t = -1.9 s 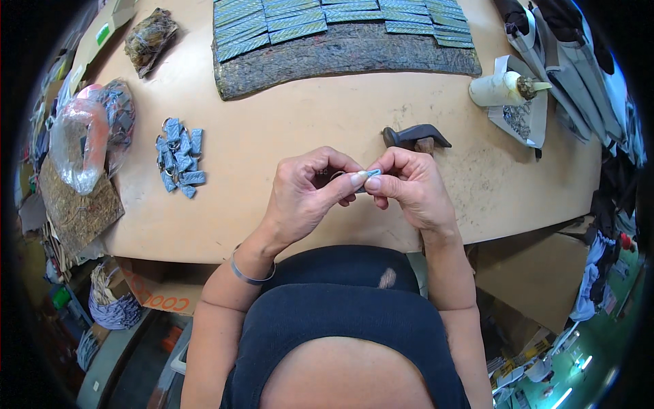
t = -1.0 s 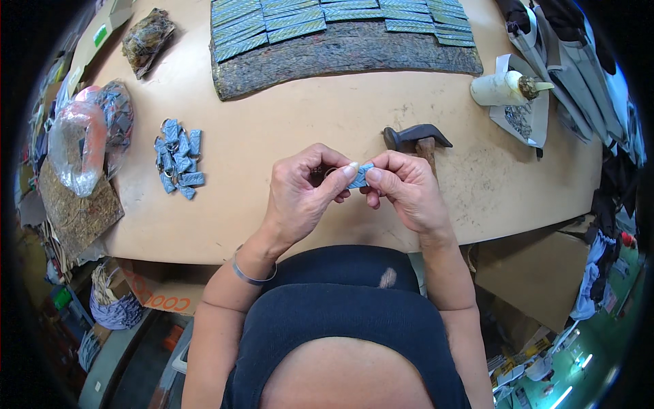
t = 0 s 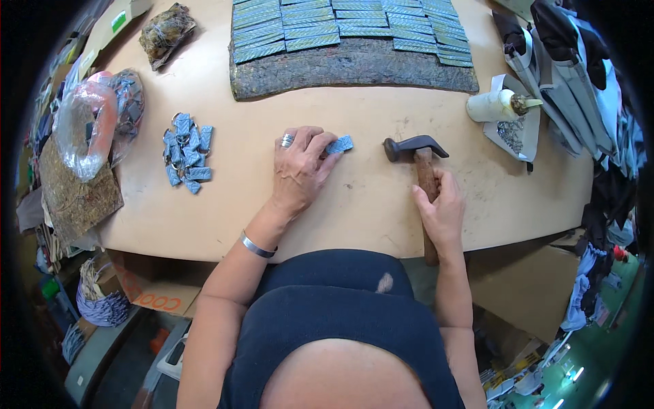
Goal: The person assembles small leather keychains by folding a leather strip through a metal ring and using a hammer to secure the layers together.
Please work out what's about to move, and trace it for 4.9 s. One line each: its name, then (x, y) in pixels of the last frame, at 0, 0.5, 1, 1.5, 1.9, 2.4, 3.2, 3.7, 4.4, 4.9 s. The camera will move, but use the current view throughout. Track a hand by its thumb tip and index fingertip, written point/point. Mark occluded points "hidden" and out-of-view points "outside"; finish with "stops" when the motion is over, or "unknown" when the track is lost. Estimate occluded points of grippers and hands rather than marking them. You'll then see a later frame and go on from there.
hammer with wooden handle: (426, 179) (385, 165) (374, 166) (410, 161) (409, 151) stops
folded blue leather keychain with ring: (338, 145) (337, 145) (330, 144) (329, 140) (193, 145) hidden hidden hidden hidden hidden
blue patterned leather strip: (456, 62) (456, 62) (456, 62) (456, 62) (456, 62) (454, 60) (364, 122) (352, 137) (371, 149) (378, 156)
left hand: (331, 154)/(331, 139) (327, 157)/(324, 145) (330, 158)/(319, 139) (325, 145)/(317, 131) (195, 161)/(189, 143) (298, 152)/(303, 139) (358, 126)/(367, 117) (347, 152)/(354, 144) (362, 160)/(369, 156) (367, 164)/(368, 164)
right hand: (416, 191)/(435, 169) (396, 177)/(389, 150) (386, 175)/(370, 144) (407, 170)/(414, 143) (497, 141)/(498, 133) (453, 72)/(454, 62) (431, 157)/(443, 139) (503, 127)/(505, 120) (386, 160)/(385, 151) (395, 158)/(398, 144)

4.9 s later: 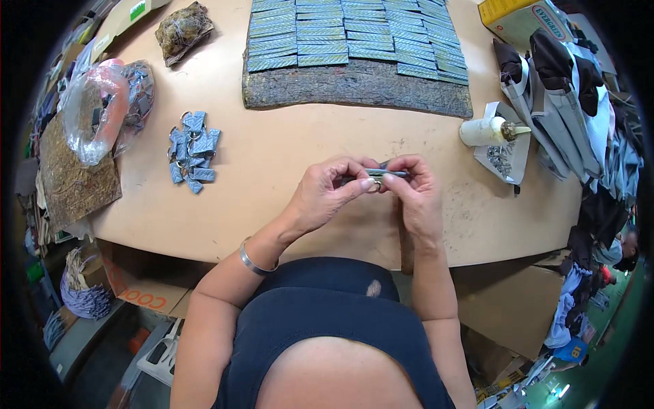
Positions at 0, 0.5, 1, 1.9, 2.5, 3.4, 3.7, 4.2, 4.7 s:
blue patterned leather strip: (376, 173) (395, 176) (384, 178) (369, 189) (362, 194) (377, 188) (377, 185) (378, 185) (383, 184)
metal key ring: (374, 185) (360, 165) (362, 166) (363, 187) (363, 194) (356, 180) stops
left hand: (365, 179)/(366, 179) (351, 163)/(353, 164) (361, 171)/(356, 152) (353, 174)/(357, 177) (357, 180)/(357, 184) (358, 185)/(349, 181) (359, 180)/(346, 173) (361, 179)/(342, 159) (365, 180)/(343, 162)
right hand: (392, 176)/(395, 163) (400, 188)/(393, 165) (387, 186)/(385, 171) (376, 194)/(373, 184) (373, 197)/(366, 192) (384, 191)/(378, 178) (390, 192)/(386, 175) (391, 189)/(391, 177) (376, 191)/(388, 162)

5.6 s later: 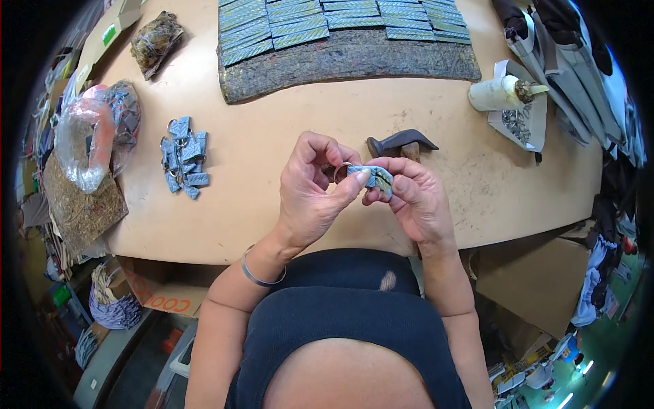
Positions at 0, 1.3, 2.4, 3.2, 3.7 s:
hammer with wooden handle: (411, 152) (411, 152) (411, 152) (378, 159) (371, 164)
blue patterned leather strip: (374, 177) (367, 178) (360, 158) (330, 137) (324, 138)
metal key ring: (342, 173) (342, 179) (336, 159) (316, 141) (315, 143)
left hand: (363, 174)/(337, 156) (362, 178)/(335, 165) (348, 157)/(339, 147) (323, 147)/(315, 137) (322, 153)/(315, 138)
right hand: (398, 176)/(371, 163) (377, 175)/(372, 177) (377, 163)/(391, 152) (384, 172)/(367, 139) (380, 175)/(359, 143)

